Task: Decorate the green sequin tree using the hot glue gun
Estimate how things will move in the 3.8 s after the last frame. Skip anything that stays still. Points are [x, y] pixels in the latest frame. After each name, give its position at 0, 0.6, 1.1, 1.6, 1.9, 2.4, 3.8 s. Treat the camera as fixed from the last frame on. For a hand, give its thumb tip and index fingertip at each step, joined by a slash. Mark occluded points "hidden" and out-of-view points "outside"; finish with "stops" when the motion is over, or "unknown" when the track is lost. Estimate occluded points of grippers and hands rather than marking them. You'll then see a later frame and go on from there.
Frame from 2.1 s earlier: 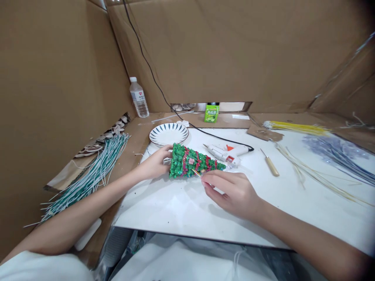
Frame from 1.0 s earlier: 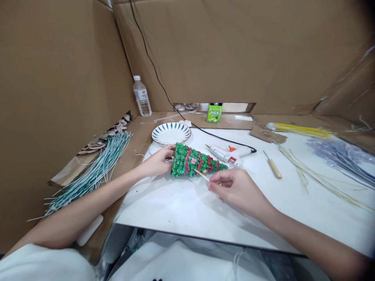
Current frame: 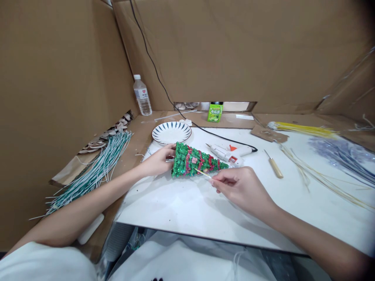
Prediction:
green sequin tree: [194, 161] [194, 161] [194, 163] [198, 166] stops
thin pale yellow wire stem: [206, 175] [204, 174] [202, 176] [201, 179] hidden hidden [147, 193]
left hand: [179, 163]/[185, 165] [180, 165]/[186, 164] [180, 163]/[186, 164] [183, 170]/[189, 167] [184, 172]/[192, 165] [186, 174]/[193, 171] [189, 175]/[187, 172]
right hand: [214, 181]/[214, 189] [213, 180]/[210, 183] [210, 182]/[209, 185] [206, 181]/[206, 181] [208, 181]/[204, 181] [205, 181]/[206, 182] [207, 184]/[205, 186]

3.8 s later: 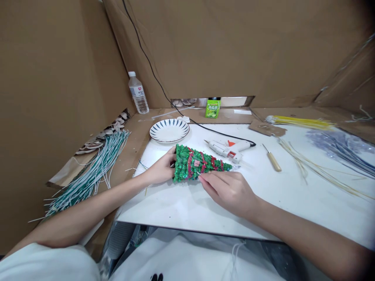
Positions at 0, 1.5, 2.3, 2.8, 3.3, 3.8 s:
thin pale yellow wire stem: [146, 191] [151, 192] [152, 195] [158, 192] stops
left hand: [188, 172]/[186, 169] [186, 168]/[191, 155] [186, 168]/[191, 153] [186, 165]/[190, 156] [188, 168]/[189, 160] [187, 167]/[188, 162]
right hand: [206, 180]/[204, 182] [202, 171]/[202, 160] [197, 167]/[195, 150] [218, 153]/[208, 145] [250, 151]/[232, 145] [243, 145]/[235, 139]

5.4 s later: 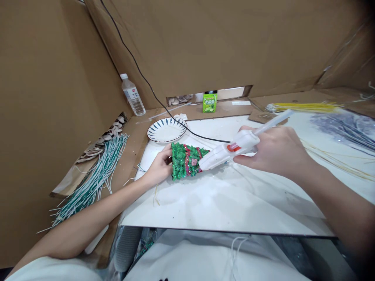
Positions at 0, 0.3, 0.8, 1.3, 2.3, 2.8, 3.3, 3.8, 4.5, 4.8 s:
white hot glue gun: [231, 150] [232, 150] [232, 150] [232, 150] [234, 150] [236, 149] [238, 149] [246, 135] [232, 138] [230, 141]
right hand: [237, 151]/[240, 140] [237, 150]/[239, 136] [237, 150]/[240, 139] [237, 149]/[240, 137] [235, 149]/[248, 142] [236, 149]/[247, 140] [238, 150]/[249, 139] [239, 143]/[253, 135] [245, 141]/[239, 132] [246, 144]/[238, 133]

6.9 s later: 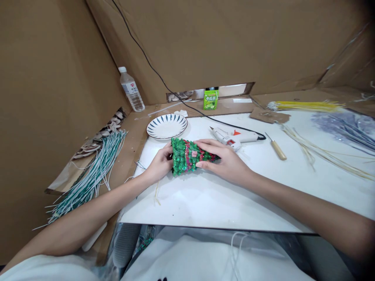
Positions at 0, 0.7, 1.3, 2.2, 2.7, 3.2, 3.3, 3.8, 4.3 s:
white hot glue gun: [234, 138] [234, 138] [234, 138] [234, 138] [234, 138] [235, 139] [235, 140] [251, 118] [247, 167]
right hand: [199, 165]/[193, 143] [199, 165]/[193, 143] [200, 164]/[194, 142] [200, 162]/[193, 142] [226, 144]/[212, 131] unknown

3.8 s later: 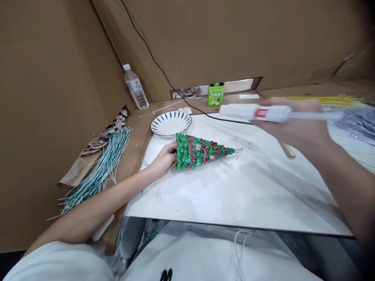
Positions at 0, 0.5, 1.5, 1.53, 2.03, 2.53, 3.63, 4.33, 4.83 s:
white hot glue gun: [259, 113] [260, 163] [251, 163] [251, 163] [252, 163] [252, 163] [253, 161] [250, 125] [241, 135]
right hand: [257, 122]/[258, 111] [254, 141]/[254, 137] [257, 141]/[251, 141] [258, 141]/[251, 141] [259, 142]/[251, 142] [252, 142]/[251, 141] [251, 142]/[253, 139] [261, 128]/[262, 115] [258, 137]/[253, 126]

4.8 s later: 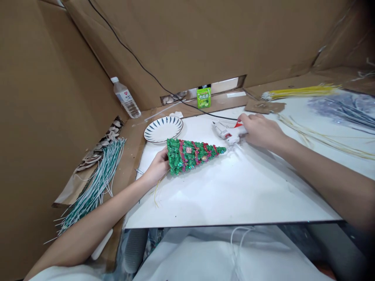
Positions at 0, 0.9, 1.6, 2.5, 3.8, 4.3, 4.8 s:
right hand: [247, 133]/[242, 123] [198, 160]/[189, 143] [196, 160]/[190, 142] unknown

